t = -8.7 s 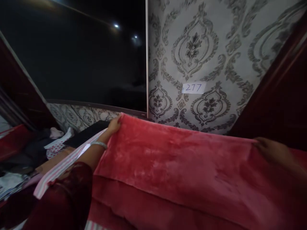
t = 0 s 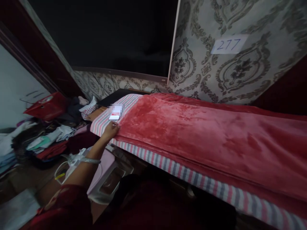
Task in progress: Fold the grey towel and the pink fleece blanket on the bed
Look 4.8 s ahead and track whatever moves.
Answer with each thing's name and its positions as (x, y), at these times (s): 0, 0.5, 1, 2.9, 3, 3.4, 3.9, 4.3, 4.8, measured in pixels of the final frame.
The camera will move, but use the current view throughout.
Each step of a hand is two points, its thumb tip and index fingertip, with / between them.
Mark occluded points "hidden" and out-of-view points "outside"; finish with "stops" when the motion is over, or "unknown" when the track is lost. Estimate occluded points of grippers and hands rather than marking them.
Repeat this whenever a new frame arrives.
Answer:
pink fleece blanket: (218, 144) (213, 140) (209, 136) (192, 125) (187, 127) (194, 130) (205, 136) (205, 135) (201, 131)
left hand: (121, 127)/(117, 126) (121, 128)/(114, 130) (127, 119)/(123, 118) (137, 97)/(136, 98) unknown

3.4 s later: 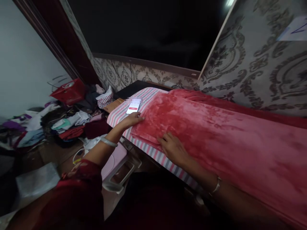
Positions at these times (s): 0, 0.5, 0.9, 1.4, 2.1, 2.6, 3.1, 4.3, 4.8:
pink fleece blanket: (235, 144) (255, 155) (251, 152) (241, 144) (214, 123) (196, 118) (204, 119) (215, 128) (239, 122)
left hand: (145, 118)/(142, 117) (144, 123)/(139, 123) (148, 111)/(145, 107) (158, 101)/(157, 96) (143, 120)/(142, 114) (135, 114)/(135, 105) (131, 119)/(130, 112) unknown
right hand: (162, 143)/(157, 141) (168, 149)/(163, 144) (181, 134)/(175, 133) (185, 129)/(179, 128) (166, 96)/(166, 96) (166, 82)/(166, 83) (162, 94)/(163, 91) outside outside

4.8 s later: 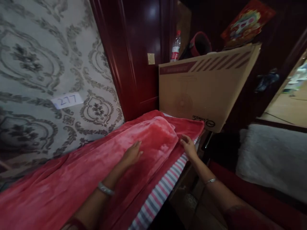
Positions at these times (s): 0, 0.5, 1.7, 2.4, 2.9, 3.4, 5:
pink fleece blanket: (98, 169) (111, 160) (111, 156) (114, 155) (117, 156) (115, 155) (116, 152)
left hand: (140, 152)/(142, 143) (147, 148)/(148, 139) (141, 138)/(143, 135) (138, 136)/(142, 133) (143, 138)/(144, 137) (138, 136)/(140, 135) (142, 137)/(139, 133)

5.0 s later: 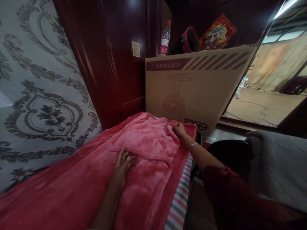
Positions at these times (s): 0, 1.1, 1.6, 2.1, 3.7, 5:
pink fleece blanket: (89, 188) (80, 201) (73, 217) (78, 204) (105, 180) (110, 172)
left hand: (130, 155)/(125, 147) (148, 168)/(148, 152) unknown

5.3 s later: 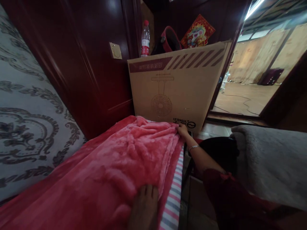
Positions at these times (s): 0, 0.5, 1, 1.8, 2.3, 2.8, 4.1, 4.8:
pink fleece blanket: (91, 192) (91, 195) (90, 196) (87, 201) (103, 190) (119, 173) (127, 165) (110, 179)
left hand: (146, 200)/(154, 192) (147, 204)/(157, 199) (143, 206)/(155, 191) (154, 206)/(156, 204) (135, 124)/(135, 121) (137, 111)/(137, 112) (138, 117)/(136, 117) (169, 181)/(170, 161)

